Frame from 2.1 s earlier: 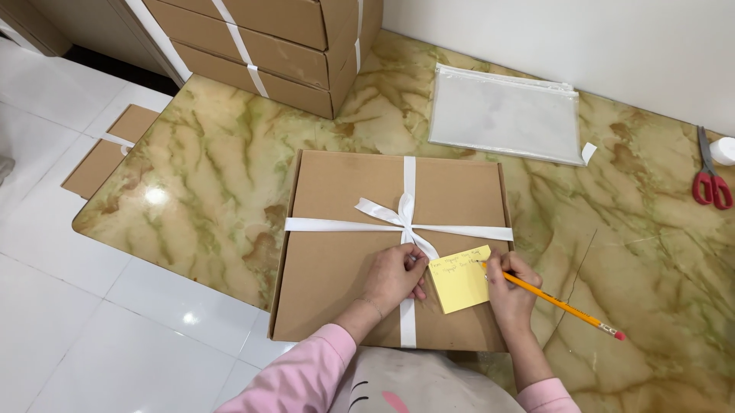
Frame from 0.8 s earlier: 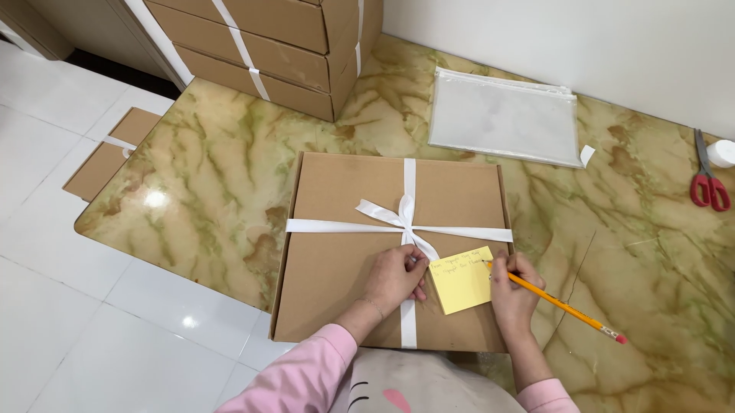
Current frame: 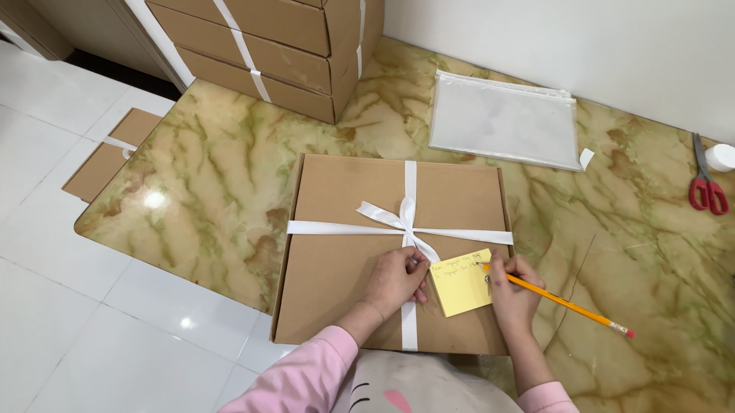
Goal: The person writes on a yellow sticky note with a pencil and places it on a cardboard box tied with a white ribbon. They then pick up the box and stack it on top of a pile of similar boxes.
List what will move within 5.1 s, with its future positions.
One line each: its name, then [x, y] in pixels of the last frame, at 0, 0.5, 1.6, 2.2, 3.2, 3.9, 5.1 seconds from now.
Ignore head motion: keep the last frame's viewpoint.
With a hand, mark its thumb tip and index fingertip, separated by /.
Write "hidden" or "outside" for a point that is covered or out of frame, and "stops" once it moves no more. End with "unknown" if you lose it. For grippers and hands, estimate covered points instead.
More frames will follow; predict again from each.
orange pencil: [557, 299] [611, 298] [667, 293] stops
yellow sticky note pad: [463, 285] [470, 284] [560, 298] [667, 325] [674, 309] [665, 342] [683, 352]
yellow sticky note with handwriting: [463, 282] [470, 282] [558, 295] [664, 322] [668, 305] [662, 325] [655, 306]
left hand: [426, 267]/[428, 269] [460, 320]/[434, 256] [539, 324]/[524, 272] [663, 351]/[636, 284] [706, 342]/[652, 276] [670, 344]/[620, 286] [686, 349]/[621, 286]
right hand: [497, 255]/[500, 280] [544, 255]/[549, 279] [572, 308]/[577, 288] [670, 341]/[686, 285] [655, 330]/[672, 279] [673, 357]/[656, 305] [677, 325]/[658, 300]

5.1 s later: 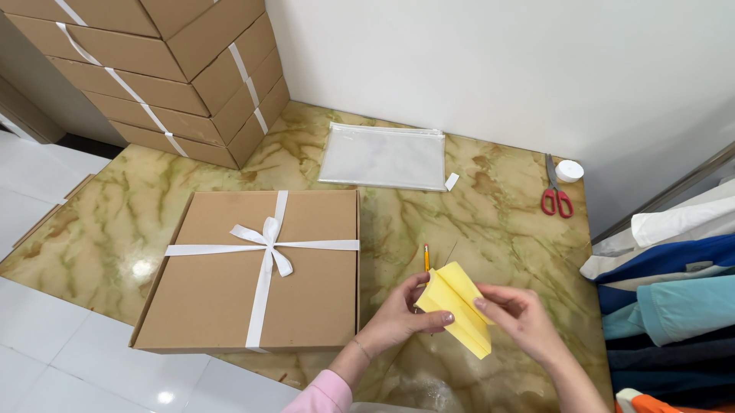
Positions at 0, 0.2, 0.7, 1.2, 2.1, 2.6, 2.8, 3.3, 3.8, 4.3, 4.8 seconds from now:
yellow sticky note pad: [455, 321] [455, 325] [462, 319] [468, 308] [469, 304] [476, 321] [479, 325] [499, 314] stops
yellow sticky note with handwriting: [462, 291] [471, 293] [475, 281] [481, 269] [494, 270] [535, 284] [546, 290] [438, 281] [360, 326] [334, 271] [326, 269]
left hand: [449, 316]/[433, 277] [450, 327]/[444, 284] [450, 293]/[458, 297] [455, 283]/[462, 289] [454, 287]/[462, 289] [461, 304]/[466, 308] [468, 312]/[468, 313] [411, 261]/[419, 260] [333, 300]/[336, 300] [262, 254]/[269, 255] [251, 245]/[257, 245]
right hand: [476, 306]/[469, 287] [485, 292]/[483, 288] [490, 270]/[486, 271] [495, 258]/[491, 262] [511, 264]/[509, 266] [553, 281]/[555, 289] [570, 286]/[567, 289] [448, 294]/[440, 287] [367, 305]/[367, 295] [345, 263]/[345, 262] [343, 256]/[343, 256]

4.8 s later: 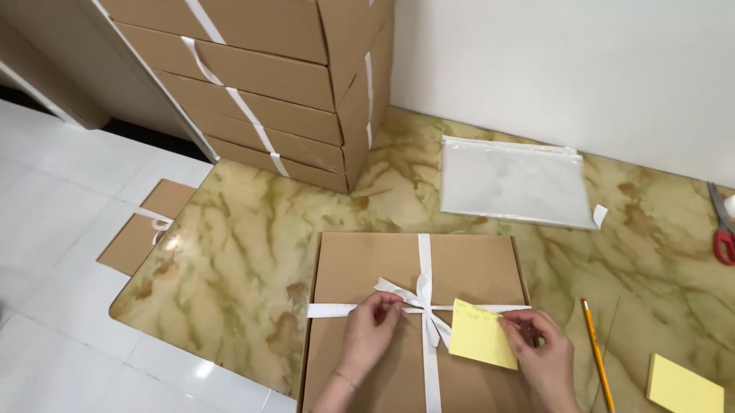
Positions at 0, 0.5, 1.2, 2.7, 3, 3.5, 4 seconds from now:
yellow sticky note with handwriting: [482, 335] [496, 349] [469, 345] [458, 339] stops
left hand: [397, 306]/[402, 305] [458, 359]/[444, 332] [424, 335]/[426, 312] [436, 340]/[434, 316] [436, 341]/[432, 317] [435, 341]/[432, 318] [435, 344]/[441, 316]
right hand: [504, 321]/[504, 322] [514, 328]/[510, 326] [486, 323]/[484, 322] [472, 319]/[473, 315] [469, 320]/[471, 316] stops

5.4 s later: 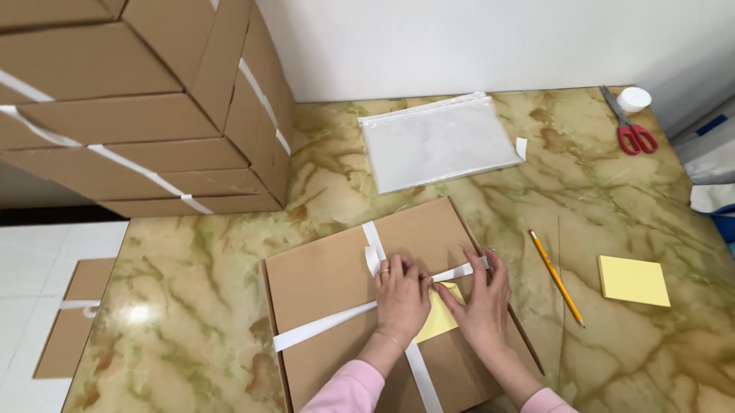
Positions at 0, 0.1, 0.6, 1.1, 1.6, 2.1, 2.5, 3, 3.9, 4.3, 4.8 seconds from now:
yellow sticky note with handwriting: [440, 312] [439, 312] [440, 312] [438, 307] [439, 303] [439, 303] [439, 303] [428, 298] [371, 345] outside outside
cardboard box with white ribbon: [390, 315] [390, 315] [390, 315] [390, 315] [390, 315] [390, 315] [389, 313] [389, 307] [333, 373] outside outside
left hand: [427, 279]/[421, 281] [426, 278]/[424, 283] [425, 279]/[421, 284] [403, 296]/[406, 280] [404, 311]/[405, 297] [417, 305]/[411, 280] [414, 306]/[388, 281] [261, 379]/[270, 383] outside outside outside
right hand: [437, 285]/[467, 249] [437, 285]/[467, 249] [454, 279]/[475, 243] [476, 295]/[476, 249] [440, 305]/[461, 258] [446, 304]/[465, 257] [452, 308]/[448, 269] [489, 272]/[484, 265] [425, 297]/[418, 287] [243, 352]/[245, 327] outside

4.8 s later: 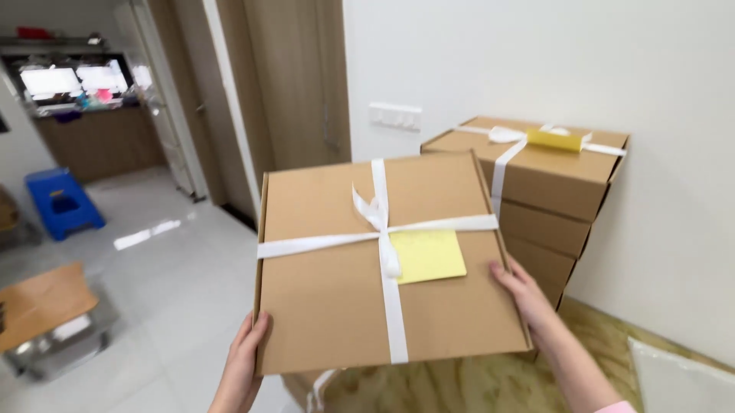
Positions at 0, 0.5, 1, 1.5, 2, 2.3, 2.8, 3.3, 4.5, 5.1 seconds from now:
yellow sticky note with handwriting: [428, 256] [488, 111] [569, 63] [564, 100] [560, 105] [560, 105] [560, 105] [560, 105] [560, 105] hidden
cardboard box with white ribbon: [382, 257] [445, 115] [532, 87] [529, 120] [526, 121] [519, 123] [519, 123] [519, 123] [519, 123] hidden
left hand: [265, 315]/[278, 305] [340, 150]/[352, 147] [437, 81]/[443, 78] [435, 109]/[438, 105] [424, 116]/[447, 127] [426, 146]/[420, 141] [488, 247]/[493, 245] [551, 324]/[559, 324] [536, 343]/[543, 343] outside
right hand: [494, 263]/[490, 252] [558, 114]/[543, 130] [691, 60]/[657, 90] [690, 113]/[655, 135] [660, 138]/[638, 139] [658, 172]/[653, 171] [685, 332]/[648, 323] outside outside unknown

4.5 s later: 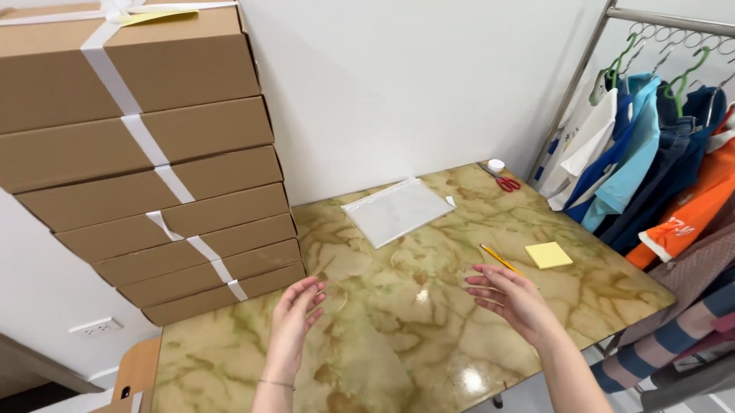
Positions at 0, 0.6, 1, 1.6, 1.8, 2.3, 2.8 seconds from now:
left hand: [312, 287]/[316, 280] [481, 280]/[482, 275] [720, 312]/[720, 308] outside outside outside outside
right hand: [486, 270]/[473, 269] [689, 350]/[661, 334] outside outside outside outside outside

